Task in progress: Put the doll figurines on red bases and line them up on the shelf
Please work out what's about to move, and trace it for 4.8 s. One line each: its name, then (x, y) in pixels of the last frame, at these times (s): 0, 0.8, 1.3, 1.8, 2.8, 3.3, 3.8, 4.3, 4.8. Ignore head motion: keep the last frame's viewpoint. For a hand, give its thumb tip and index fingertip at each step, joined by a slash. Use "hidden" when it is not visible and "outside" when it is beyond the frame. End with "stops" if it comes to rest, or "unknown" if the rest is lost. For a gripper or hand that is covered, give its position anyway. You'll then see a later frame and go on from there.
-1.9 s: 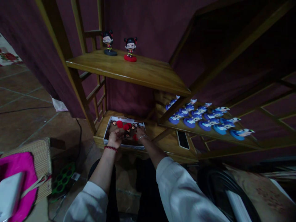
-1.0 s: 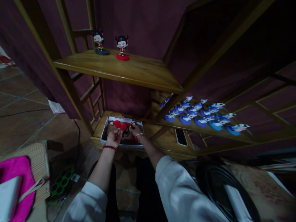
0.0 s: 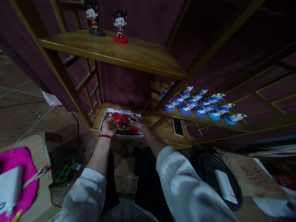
black-haired doll figurine in red: hidden hidden hidden (123, 119) (123, 121) (123, 122) (126, 122) (130, 121) (130, 123)
round red base: hidden hidden hidden (118, 120) (117, 124) (120, 123) (122, 123) (125, 122) (125, 123)
right hand: (130, 124)/(131, 118) (129, 127)/(128, 123) (126, 121)/(126, 116) (121, 122)/(121, 118) (121, 125)/(120, 121) (121, 125)/(120, 121) (122, 125)/(122, 121) (128, 123)/(127, 120) (127, 125)/(127, 121)

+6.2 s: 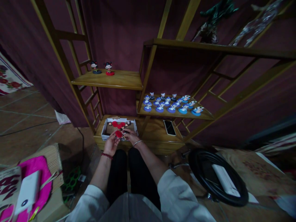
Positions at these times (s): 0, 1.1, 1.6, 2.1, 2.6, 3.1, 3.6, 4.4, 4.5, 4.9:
round red base: (118, 134) (120, 134) (121, 134) (122, 134) (122, 135) (123, 135) (123, 136) (124, 137) (124, 138) (124, 140)
left hand: (117, 135)/(117, 130) (117, 135)/(119, 130) (119, 135)/(120, 129) (119, 135)/(120, 131) (119, 134)/(120, 133) (119, 134)/(121, 133) (120, 134)/(121, 134) (120, 134)/(123, 134) stops
right hand: (124, 135)/(122, 130) (125, 133)/(125, 125) (126, 132)/(126, 125) (126, 132)/(124, 124) (125, 133)/(124, 125) (126, 134)/(124, 126) (126, 134)/(123, 127) (125, 136)/(122, 130) (125, 137)/(122, 131) (125, 138)/(121, 134)

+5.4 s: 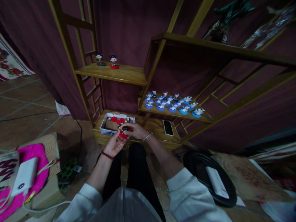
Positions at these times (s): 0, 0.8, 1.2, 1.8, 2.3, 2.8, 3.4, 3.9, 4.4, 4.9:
black-haired doll figurine in red: (124, 129) (123, 129) (123, 127) (123, 127) (123, 126) (123, 125) (123, 123) (122, 123) (124, 121) (123, 121)
round red base: (123, 136) (122, 135) (123, 133) (123, 132) (124, 132) (123, 131) (122, 129) stops
left hand: (120, 131)/(124, 132) (119, 130)/(122, 130) (119, 128)/(123, 128) (119, 129)/(123, 128) (120, 129)/(123, 128) (120, 129)/(122, 127) (119, 127)/(121, 125) (119, 126)/(122, 125) stops
right hand: (124, 134)/(120, 129) (123, 133)/(119, 128) (125, 130)/(119, 122) (124, 130)/(119, 122) (124, 130)/(120, 123) (124, 128)/(119, 121) (125, 127)/(121, 117) (125, 126)/(121, 118) (124, 125)/(122, 118) (123, 125)/(122, 119)

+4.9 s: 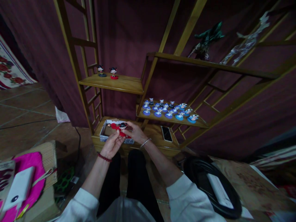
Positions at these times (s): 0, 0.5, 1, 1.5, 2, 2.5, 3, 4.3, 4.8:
black-haired doll figurine in red: (123, 127) (121, 122) (120, 117) (119, 111) (116, 107) (115, 99) (118, 86) (124, 73) (126, 74)
round red base: (123, 134) (121, 130) (121, 123) (120, 118) (120, 112) (118, 106) (121, 94) (125, 80) (126, 80)
left hand: (120, 131)/(122, 129) (119, 127)/(120, 125) (118, 121)/(119, 120) (117, 115)/(119, 113) (116, 111)/(116, 110) (116, 108)/(117, 103) (119, 95)/(119, 91) (119, 81)/(121, 79) (127, 81)/(124, 81)
right hand: (122, 131)/(121, 125) (121, 127)/(120, 122) (119, 124)/(119, 118) (118, 121)/(118, 113) (117, 115)/(117, 107) (116, 109)/(116, 101) (118, 98)/(118, 91) (122, 82)/(124, 77) (125, 81)/(129, 75)

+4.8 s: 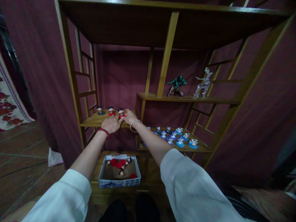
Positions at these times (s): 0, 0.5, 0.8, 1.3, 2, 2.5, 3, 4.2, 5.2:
right hand: (121, 118)/(124, 112) (122, 117)/(126, 109) (122, 117)/(126, 111) (122, 116)/(126, 112) (122, 116)/(123, 113) (122, 111)/(125, 107) (120, 111)/(121, 106) (123, 113)/(122, 109) (124, 112)/(125, 108)

